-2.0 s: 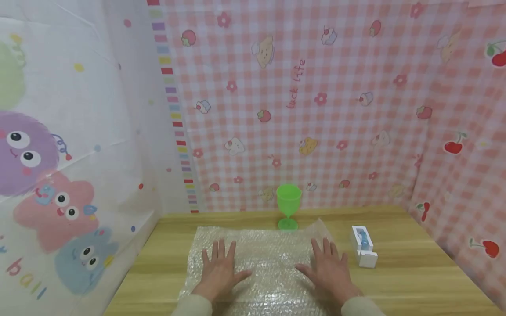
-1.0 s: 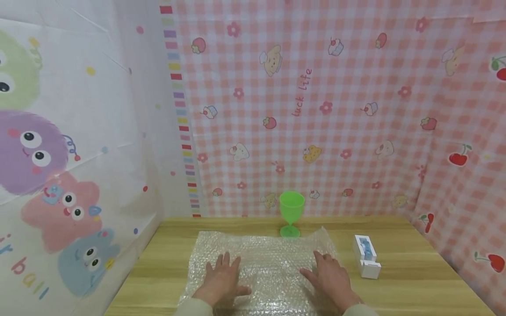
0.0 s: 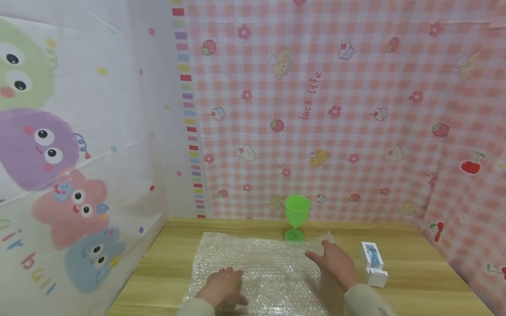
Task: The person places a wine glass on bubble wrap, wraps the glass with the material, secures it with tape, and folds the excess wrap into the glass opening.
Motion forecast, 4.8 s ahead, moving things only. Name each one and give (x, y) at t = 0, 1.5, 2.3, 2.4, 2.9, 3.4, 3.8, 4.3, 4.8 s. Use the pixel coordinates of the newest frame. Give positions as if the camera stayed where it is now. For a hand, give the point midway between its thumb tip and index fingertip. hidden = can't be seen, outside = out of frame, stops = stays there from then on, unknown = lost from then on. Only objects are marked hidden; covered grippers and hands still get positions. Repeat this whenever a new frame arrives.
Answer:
green plastic wine glass: (296, 215) (297, 214) (299, 214) (300, 214) (307, 203) (313, 208) (312, 225) (316, 240) (320, 258)
left hand: (243, 288) (235, 298) (235, 298) (235, 298) stops
right hand: (311, 244) (297, 210) (297, 206) (299, 205) (307, 194) (311, 195) (308, 210) (310, 223) (312, 241)

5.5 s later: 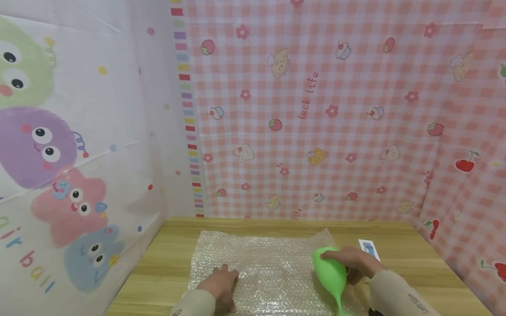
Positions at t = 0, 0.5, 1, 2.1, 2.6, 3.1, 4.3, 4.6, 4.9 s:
green plastic wine glass: (332, 276) (334, 286) (333, 287) (334, 285) (334, 284) (331, 284) (319, 283) (312, 282) (309, 283)
clear bubble wrap sheet: (268, 276) (268, 276) (268, 276) (268, 276) (268, 276) (268, 275) (262, 275) (258, 275) (257, 275)
left hand: (235, 291) (234, 292) (236, 292) (321, 285) (320, 288) (317, 287) (306, 285) (303, 280) (301, 280)
right hand: (324, 255) (328, 265) (327, 265) (330, 259) unknown

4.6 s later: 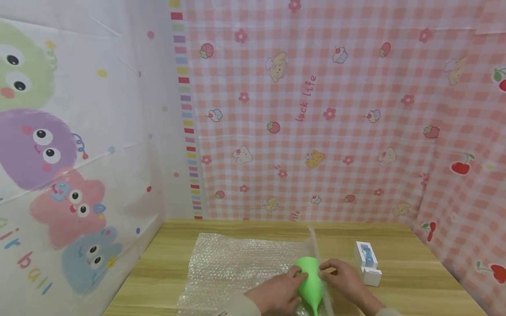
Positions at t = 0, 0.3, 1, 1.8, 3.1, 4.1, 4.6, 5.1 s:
green plastic wine glass: (310, 284) (307, 285) (305, 284) (302, 284) (298, 283) (293, 283) stops
left hand: (301, 282) (299, 282) (306, 273) (303, 274) (293, 271) (287, 270) (284, 268) (288, 270)
right hand: (315, 265) (312, 267) (307, 269) (304, 268) (295, 271) (291, 271) stops

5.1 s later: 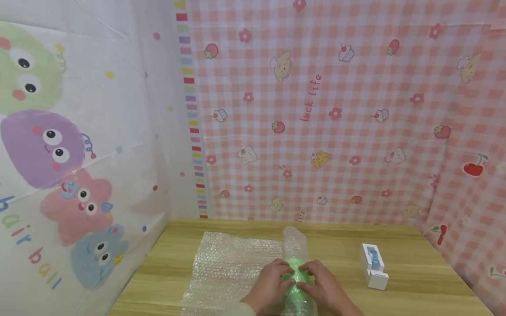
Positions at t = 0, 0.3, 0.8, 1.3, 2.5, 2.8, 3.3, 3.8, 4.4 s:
green plastic wine glass: (296, 284) (295, 283) (294, 283) (294, 284) (291, 283) (289, 283) (290, 283) (285, 282) (286, 282)
left hand: (292, 271) (290, 271) (288, 272) (287, 272) (286, 271) (283, 272) (284, 271) (278, 269) (279, 269)

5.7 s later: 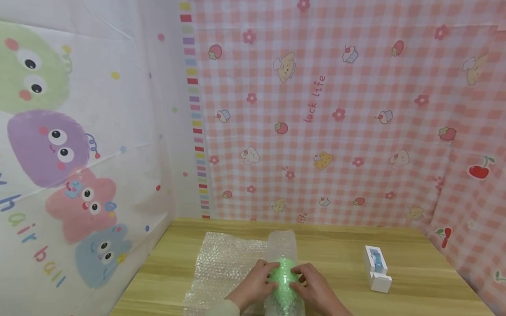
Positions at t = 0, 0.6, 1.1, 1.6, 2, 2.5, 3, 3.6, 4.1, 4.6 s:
left hand: (277, 268) (276, 269) (275, 267) (275, 266) (272, 264) (271, 265) (270, 267) (272, 266) (269, 266) (267, 266)

